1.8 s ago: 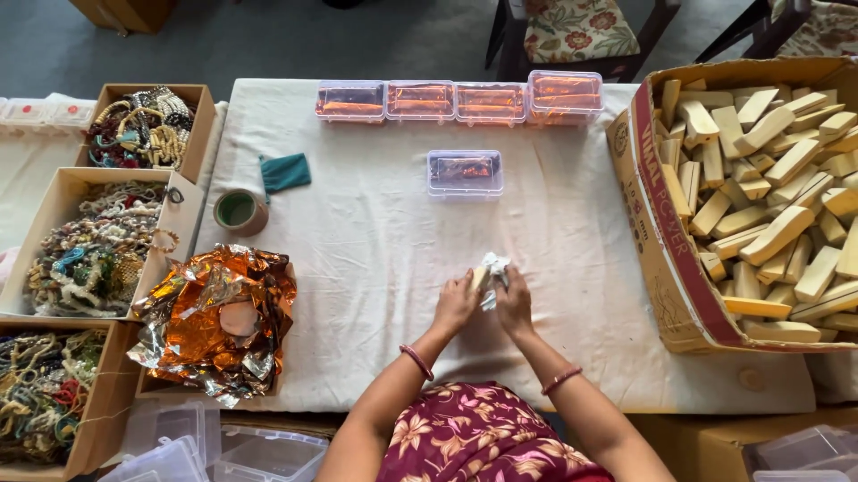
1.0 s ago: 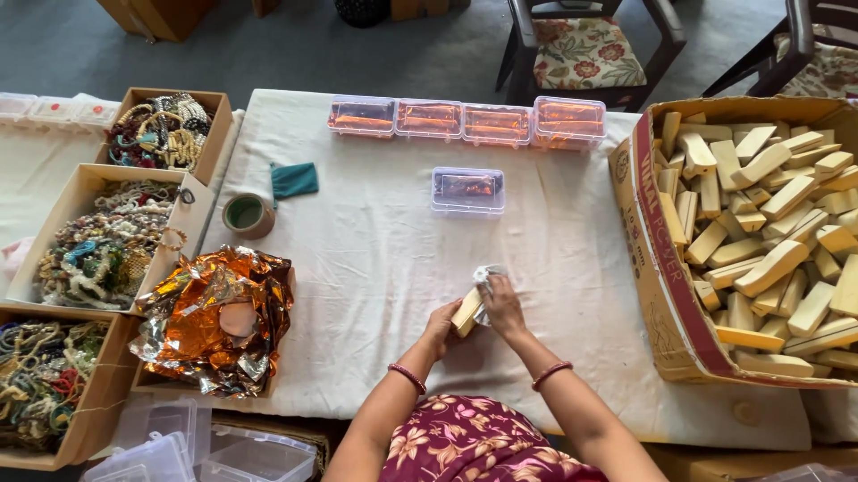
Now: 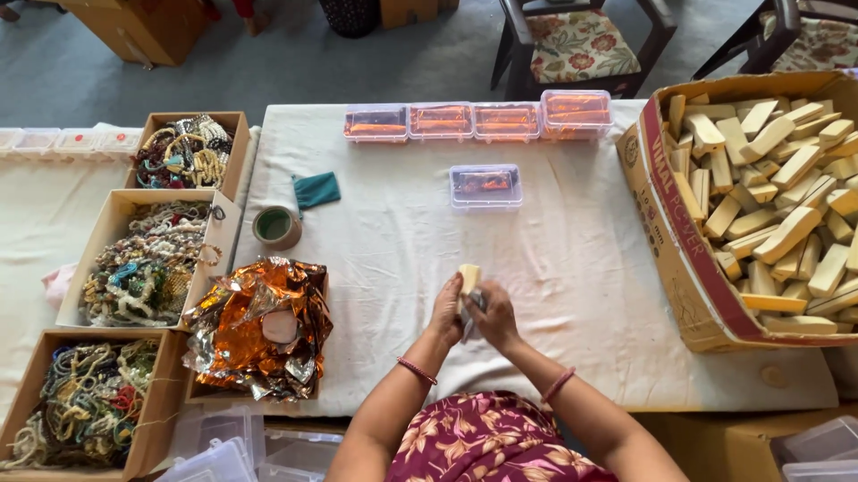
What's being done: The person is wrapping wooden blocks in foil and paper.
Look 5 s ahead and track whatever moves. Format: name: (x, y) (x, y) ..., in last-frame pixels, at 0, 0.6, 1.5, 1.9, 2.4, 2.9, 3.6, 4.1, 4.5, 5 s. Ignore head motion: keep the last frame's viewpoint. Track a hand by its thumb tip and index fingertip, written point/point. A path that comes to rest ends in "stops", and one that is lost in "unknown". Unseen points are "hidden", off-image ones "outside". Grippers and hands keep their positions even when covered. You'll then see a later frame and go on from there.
white wiping cloth: (472, 309) (481, 274) (463, 278) (452, 289) (451, 287) (453, 295) (452, 278) (473, 270) (477, 274) (454, 284)
pale wooden block: (471, 280) (475, 316) hidden hidden hidden (460, 272) (521, 278) stops
pale wooden block: (466, 278) (472, 313) hidden hidden hidden (454, 274) (457, 287) (459, 297) (460, 300) (468, 283)
left hand: (457, 273)/(466, 270) (465, 285)/(481, 285) (449, 286)/(465, 284) (444, 293)/(459, 297) (448, 297)/(455, 292) (442, 282)/(462, 283) (447, 287)/(461, 293) (450, 286)/(463, 302) stops
right hand: (464, 296)/(474, 290) (477, 259)/(480, 252) (450, 292)/(456, 269) (441, 308)/(442, 277) (441, 302)/(440, 281) (448, 312)/(444, 295) (452, 307)/(442, 287) (470, 290)/(465, 275) (479, 297)/(469, 266) (459, 309)/(448, 289)

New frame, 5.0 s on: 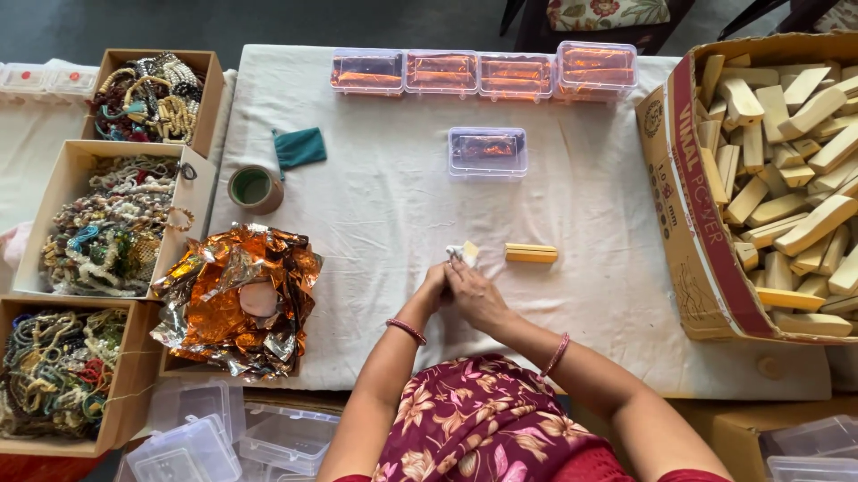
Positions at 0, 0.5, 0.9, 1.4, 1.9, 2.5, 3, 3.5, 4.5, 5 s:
white wiping cloth: (456, 254) (461, 252) (478, 238) (514, 240) (496, 249) (530, 265) (477, 255) (587, 245) stops
pale wooden block: (531, 253) (531, 253) (531, 253) (510, 264) (492, 272) (498, 258) (475, 278) (478, 278) (474, 277) (473, 268)
pale wooden block: (469, 252) (454, 275) (456, 267) (455, 265) (458, 267) (458, 267) (461, 262) (464, 257) (460, 266) (462, 268)
left hand: (451, 258)/(461, 273) (451, 257)/(460, 274) (448, 256)/(462, 271) (452, 255)/(455, 275) (493, 279)/(485, 258) (496, 276)/(498, 260) (451, 246)/(483, 247) (467, 263)/(461, 244) (469, 270)/(448, 244) (465, 268)/(448, 242)
right hand: (460, 280)/(449, 259) (462, 263)/(459, 256) (472, 258)/(463, 247) (519, 245)/(521, 227) (499, 257)/(500, 245) (539, 257)/(539, 251) (484, 258)/(485, 243) (509, 253)/(512, 229) (475, 288)/(484, 256) (478, 272)/(481, 253)

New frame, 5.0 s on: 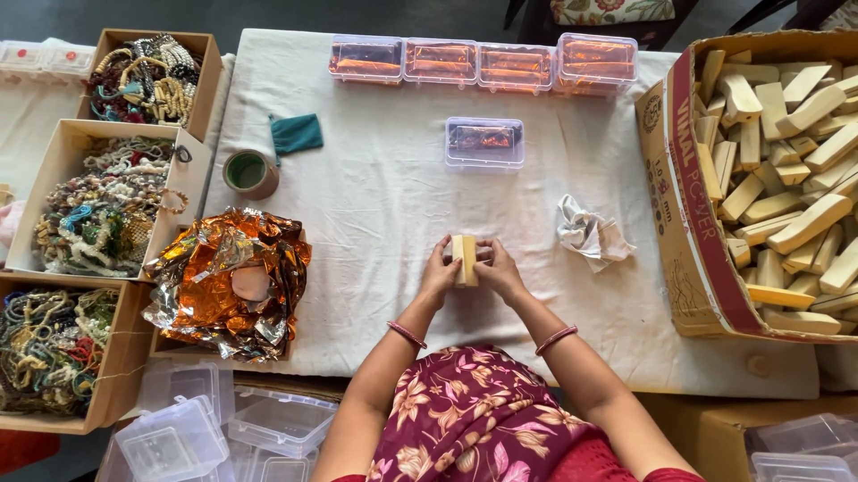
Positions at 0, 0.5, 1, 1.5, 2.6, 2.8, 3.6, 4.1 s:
white wiping cloth: (591, 233) (591, 233) (558, 228) (459, 238) (461, 233) (452, 243) (452, 256) (491, 266)
pale wooden block: (469, 260) (467, 251) (467, 258) hidden (451, 268) (453, 261) (459, 229) hidden
pale wooden block: (459, 260) (459, 250) (456, 256) hidden (447, 265) (448, 258) (451, 227) hidden
left hand: (462, 260)/(446, 234) (454, 245)/(446, 226) (448, 243)/(457, 234) (449, 249)/(459, 253) (449, 279)/(429, 237) (437, 274)/(431, 238) (443, 235)/(466, 228) (491, 259)/(491, 240)
right hand: (475, 264)/(478, 245) (464, 262)/(472, 248) (554, 236)/(546, 227) (464, 265)/(450, 251) (468, 257)/(471, 251) (439, 286)/(444, 277) (436, 287)/(434, 256) (485, 228)/(469, 241)

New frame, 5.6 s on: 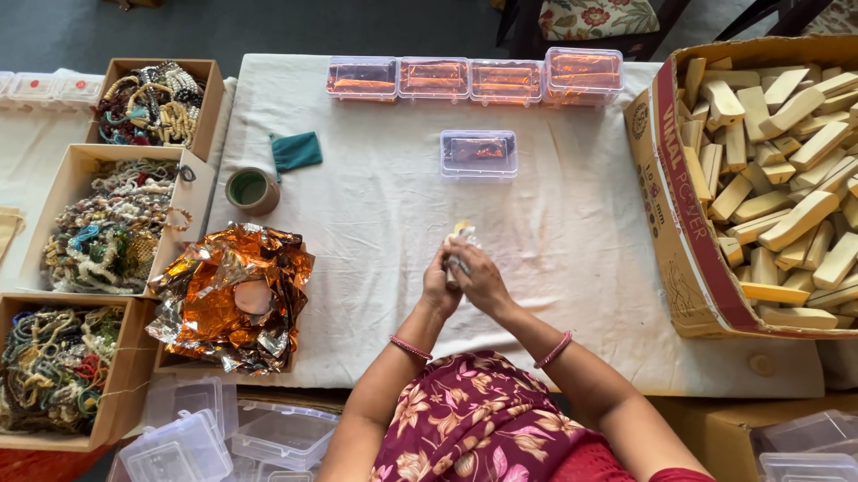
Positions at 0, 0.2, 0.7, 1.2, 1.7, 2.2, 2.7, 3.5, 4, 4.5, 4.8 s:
white wiping cloth: (461, 248) (480, 235) (480, 244) (493, 241) (489, 240) (495, 236) (495, 262) (470, 275) (498, 242) (478, 258) (484, 253)
pale wooden block: (459, 261) (460, 262) (466, 263) (471, 264) (481, 274) (486, 270) (474, 266) (501, 256) (483, 267) (505, 260) (499, 261)
pale wooden block: (453, 261) (456, 261) (462, 262) (468, 262) (476, 272) (480, 267) (473, 259) (498, 250) (472, 261) (503, 253) (497, 255)
left hand: (441, 247)/(459, 241) (452, 244)/(473, 241) (458, 250)/(482, 245) (462, 249)/(475, 238) (476, 254)/(481, 240) (481, 254)/(486, 237) (473, 273)/(457, 240) (454, 276)/(449, 239) (478, 280)/(461, 241) (460, 280)/(455, 242) (467, 281)/(448, 240)
right hand: (450, 263)/(445, 251) (461, 255)/(458, 234) (447, 276)/(446, 255) (483, 259)/(476, 242) (499, 240)/(492, 236) (501, 230)/(494, 220) (493, 274)/(482, 251) (477, 269)/(475, 260) (518, 244)/(514, 232) (464, 286)/(461, 263) (461, 272)/(467, 250)

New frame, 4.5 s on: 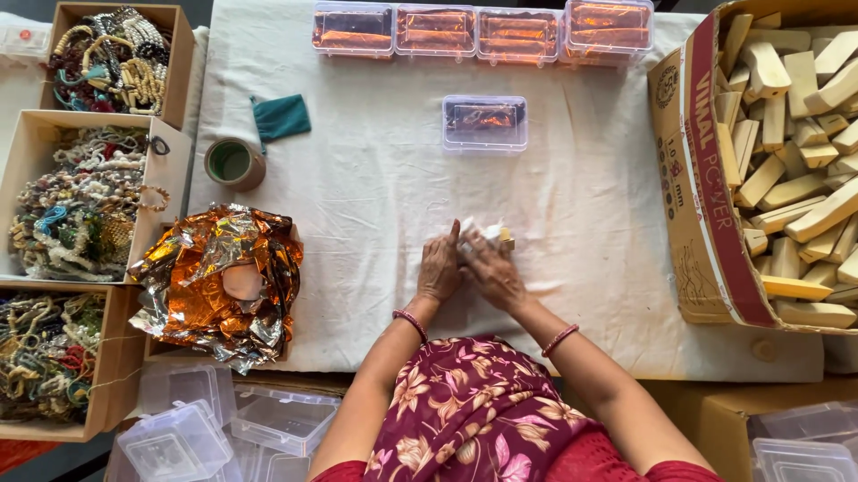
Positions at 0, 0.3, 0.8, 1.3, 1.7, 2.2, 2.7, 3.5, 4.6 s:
white wiping cloth: (477, 238) (483, 233) (488, 231) (512, 226) (511, 231) (488, 230) (487, 230) (494, 226) (472, 232)
pale wooden block: (505, 240) (499, 241) (488, 243) (476, 246) (476, 246) hidden hidden (469, 248) hidden
pale wooden block: (504, 233) (497, 234) (486, 237) (474, 239) (474, 239) hidden hidden (467, 241) hidden
left hand: (458, 258)/(454, 221) (465, 260)/(447, 219) (468, 257)/(450, 219) (468, 261)/(449, 218) (467, 261)/(451, 219) (468, 259)/(452, 219) (469, 256)/(458, 221) (465, 263)/(456, 221) (454, 231)/(472, 238)
right hand: (462, 267)/(459, 243) (459, 252)/(466, 228) (466, 259)/(472, 224) (475, 252)/(485, 218) (472, 256)/(487, 223) (461, 256)/(470, 226) (459, 262)/(466, 223) (473, 247)/(475, 224) (454, 260)/(453, 226)

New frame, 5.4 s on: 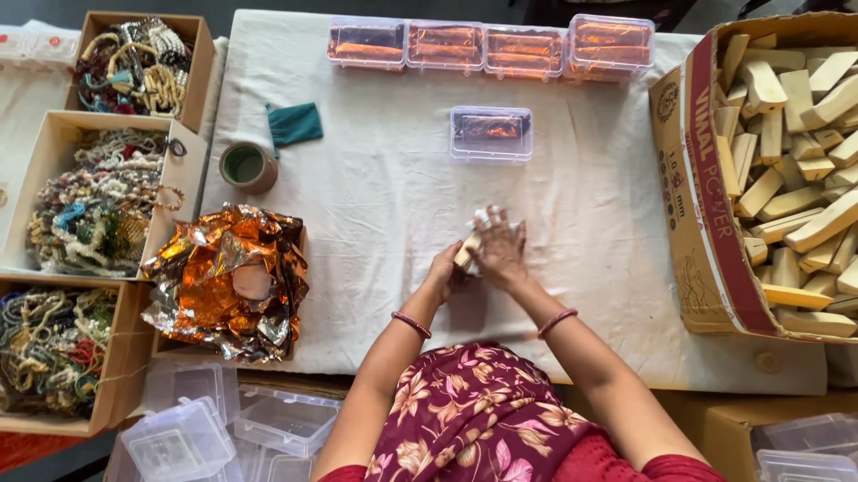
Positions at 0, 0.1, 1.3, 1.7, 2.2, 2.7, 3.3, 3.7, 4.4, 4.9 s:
white wiping cloth: (491, 225) (466, 238) (470, 238) (496, 231) (564, 218) (554, 233) stops
pale wooden block: (469, 254) hidden hidden (469, 256) (459, 242) (436, 269) stops
pale wooden block: (465, 250) hidden hidden (465, 249) (460, 232) (450, 239) (437, 248) stops
orange and silver foil sheet: hidden hidden hidden hidden hidden (232, 261) (213, 251) (212, 234) (347, 199) (423, 208)
left hand: (458, 242)/(467, 252) (455, 242)/(467, 250) (456, 270)/(446, 232) (463, 273)/(447, 228) (448, 259)/(447, 232) (261, 255)/(253, 253) (256, 280)/(213, 267) (248, 272)/(206, 264) (266, 263)/(230, 257) (385, 226)/(376, 213)
right hand: (466, 242)/(474, 210) (452, 271)/(458, 238) (466, 256)/(466, 248) (490, 244)/(490, 225) (527, 232)/(556, 206) (401, 257)/(390, 237) (243, 280)/(237, 253) (261, 234)/(255, 214) (427, 205)/(415, 198) (494, 221)/(480, 213)

